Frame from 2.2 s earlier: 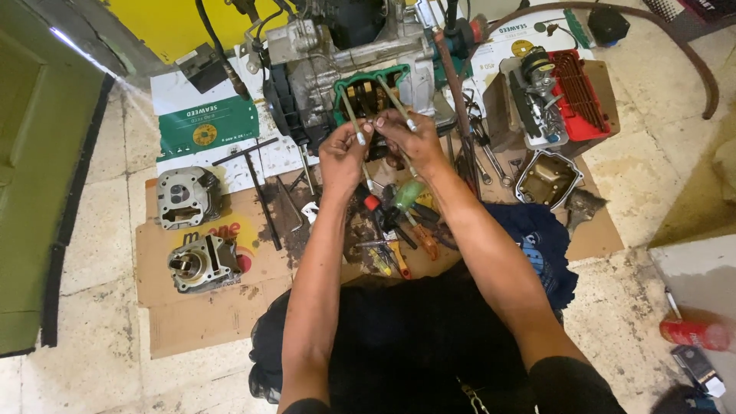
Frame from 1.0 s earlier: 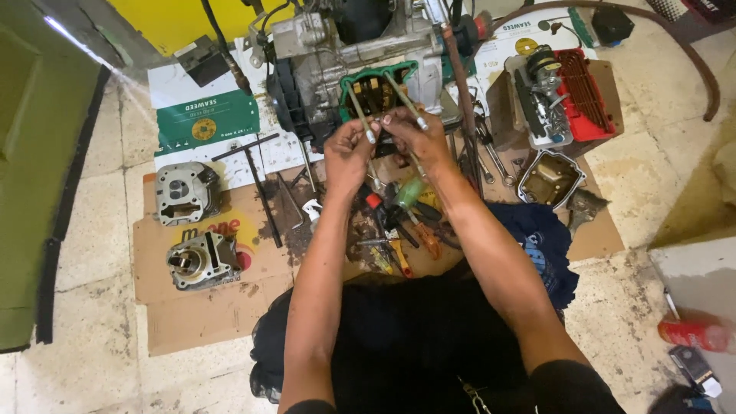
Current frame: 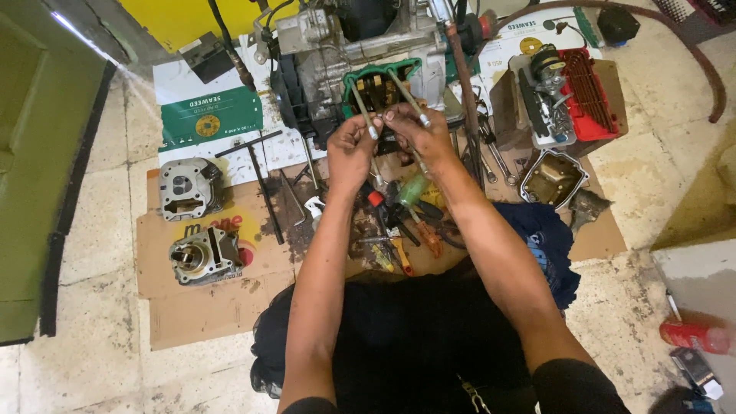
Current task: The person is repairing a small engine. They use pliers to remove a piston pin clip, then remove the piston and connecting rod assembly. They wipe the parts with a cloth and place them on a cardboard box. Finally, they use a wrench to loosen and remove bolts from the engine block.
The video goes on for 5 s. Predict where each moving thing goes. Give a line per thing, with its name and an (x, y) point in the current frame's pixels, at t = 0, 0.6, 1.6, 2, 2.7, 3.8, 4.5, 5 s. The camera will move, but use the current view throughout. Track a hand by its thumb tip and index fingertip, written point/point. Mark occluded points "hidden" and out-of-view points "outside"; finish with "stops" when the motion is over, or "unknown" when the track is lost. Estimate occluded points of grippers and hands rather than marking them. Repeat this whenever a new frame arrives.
engine connecting rod: (381, 114) (381, 114) (382, 110) (383, 111) (382, 110) (376, 84) (372, 77) (377, 85)
left hand: (378, 118)/(378, 116) (382, 118)/(382, 114) (299, 77)/(295, 84) (300, 79)/(292, 83) (301, 77)/(294, 92) (288, 51)/(275, 75) (354, 70)/(351, 69) (382, 71)/(361, 92)
right hand: (390, 113)/(391, 114) (392, 117)/(392, 119) (383, 121)/(387, 117) (383, 121)/(387, 117) (383, 120)/(384, 113) (381, 135)/(386, 74) (383, 138)/(384, 74) (386, 129)/(385, 86)

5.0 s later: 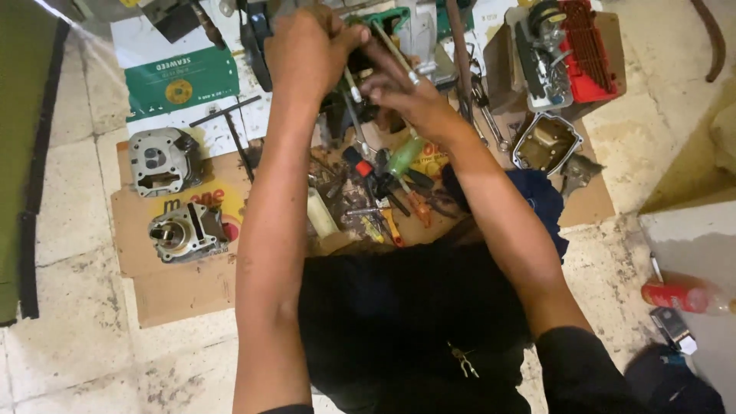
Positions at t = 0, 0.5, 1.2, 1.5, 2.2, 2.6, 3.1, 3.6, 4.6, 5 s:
thin metal socket wrench: hidden hidden hidden hidden (491, 143) hidden (411, 17) (465, 36) (517, 190) (500, 180)
navy blue printed cloth: (536, 201) (521, 217) (562, 227) (602, 260) stops
left hand: (366, 27)/(343, 52) (361, 26)/(335, 39) (367, 30)/(341, 52) (369, 30)/(346, 56) (366, 30)/(344, 47) (368, 28)/(347, 49) (361, 33)/outside (365, 34)/(348, 30) (363, 26)/(344, 56) (366, 31)/(352, 46)
right hand: (372, 95)/(370, 44) (524, 158)/(525, 150) (520, 178)/(528, 161) (426, 146)/(434, 134) (505, 109)/(503, 102) outside (430, 10)/(428, 4) outside (506, 126)/(514, 101) (445, 151)/(450, 152)

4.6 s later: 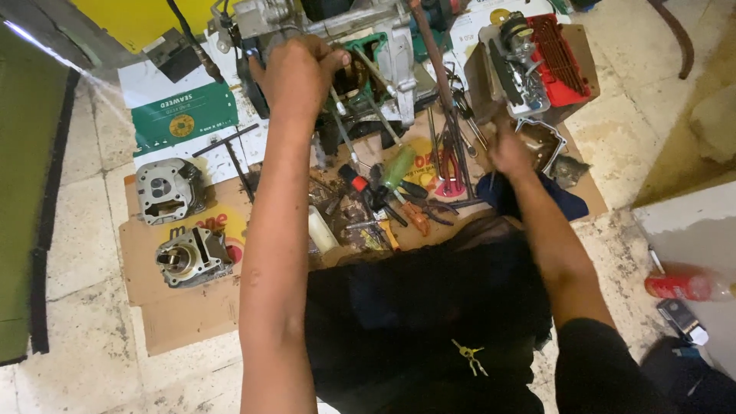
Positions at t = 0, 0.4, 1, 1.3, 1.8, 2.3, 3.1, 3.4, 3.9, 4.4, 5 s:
long chrome L-shaped socket wrench: (435, 140) (433, 136) (458, 156) (500, 47) (409, 34) (377, 45) (335, 60) (336, 60) (323, 67) stops
thin metal socket wrench: (492, 182) (474, 173) stops
left hand: (345, 52)/(330, 79) (348, 56)/(336, 70) (342, 51)/(337, 72) (346, 55)/(342, 73) (346, 57)/(336, 51) (345, 57)/(338, 53) (292, 83)/(291, 69) (293, 93)/(288, 58) (285, 112)/(236, 43) (347, 226)/(329, 215) (338, 241)/(304, 217)
right hand: (489, 135)/(494, 111) (435, 163)/(440, 164) (483, 166)/(482, 163) (571, 66)/(557, 58) (487, 30)/(471, 33) (413, 52)/(400, 40) (388, 57)/(378, 36) (398, 55)/(381, 35) (409, 68)/(408, 9) (428, 208)/(429, 201) (391, 204)/(383, 182)

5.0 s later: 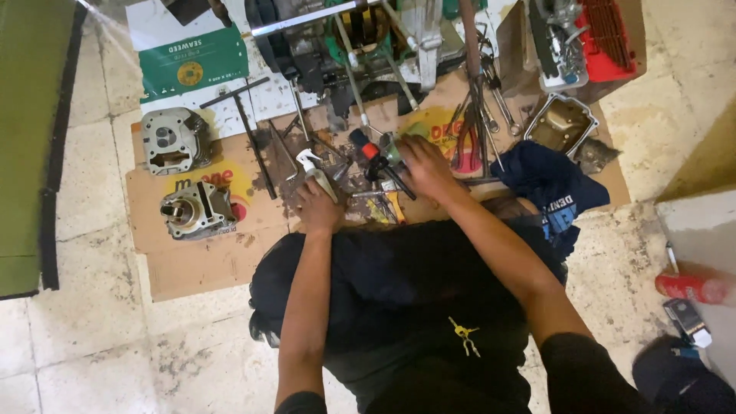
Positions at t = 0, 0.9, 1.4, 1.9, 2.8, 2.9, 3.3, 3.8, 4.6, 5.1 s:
green plastic bottle: (405, 140) (401, 177) (373, 162) (327, 141) (319, 131) (318, 132) (328, 141) (340, 149) (321, 145) (357, 152)
left hand: (342, 206)/(309, 179) (424, 202)/(398, 160) (392, 191)/(384, 155) (354, 154)/(337, 120) (347, 144)/(324, 118) (347, 143)/(324, 118) (352, 151)/(329, 116) (309, 155)/(296, 138) stops
right hand: (400, 173)/(394, 149) (392, 149)/(416, 153) (366, 143)/(369, 123) (315, 95)/(321, 86) (289, 112)/(322, 74) (292, 112)/(322, 76) (321, 127)/(332, 88) (324, 143)/(328, 97) (306, 110)/(326, 79) (349, 136)/(353, 107)

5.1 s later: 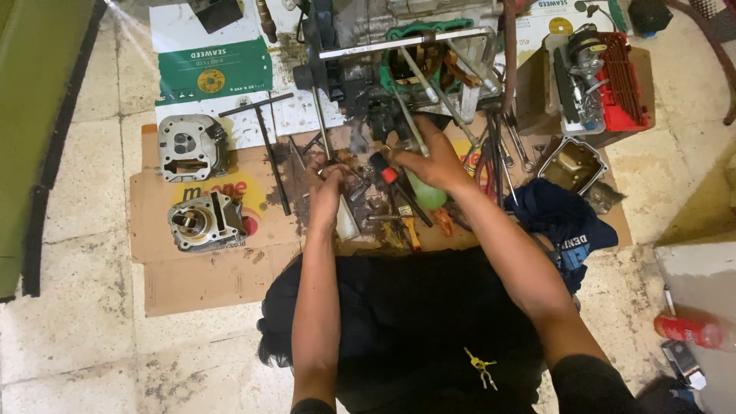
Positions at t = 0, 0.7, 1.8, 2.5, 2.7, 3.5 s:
green plastic bottle: (424, 184) (453, 179) (464, 170) (409, 189) (410, 192) (433, 185)
right hand: (392, 162)/(397, 135) (445, 154)/(453, 129) (462, 137)/(474, 112) (397, 160)/(407, 132) (396, 170)/(407, 136) (414, 164)/(425, 139)

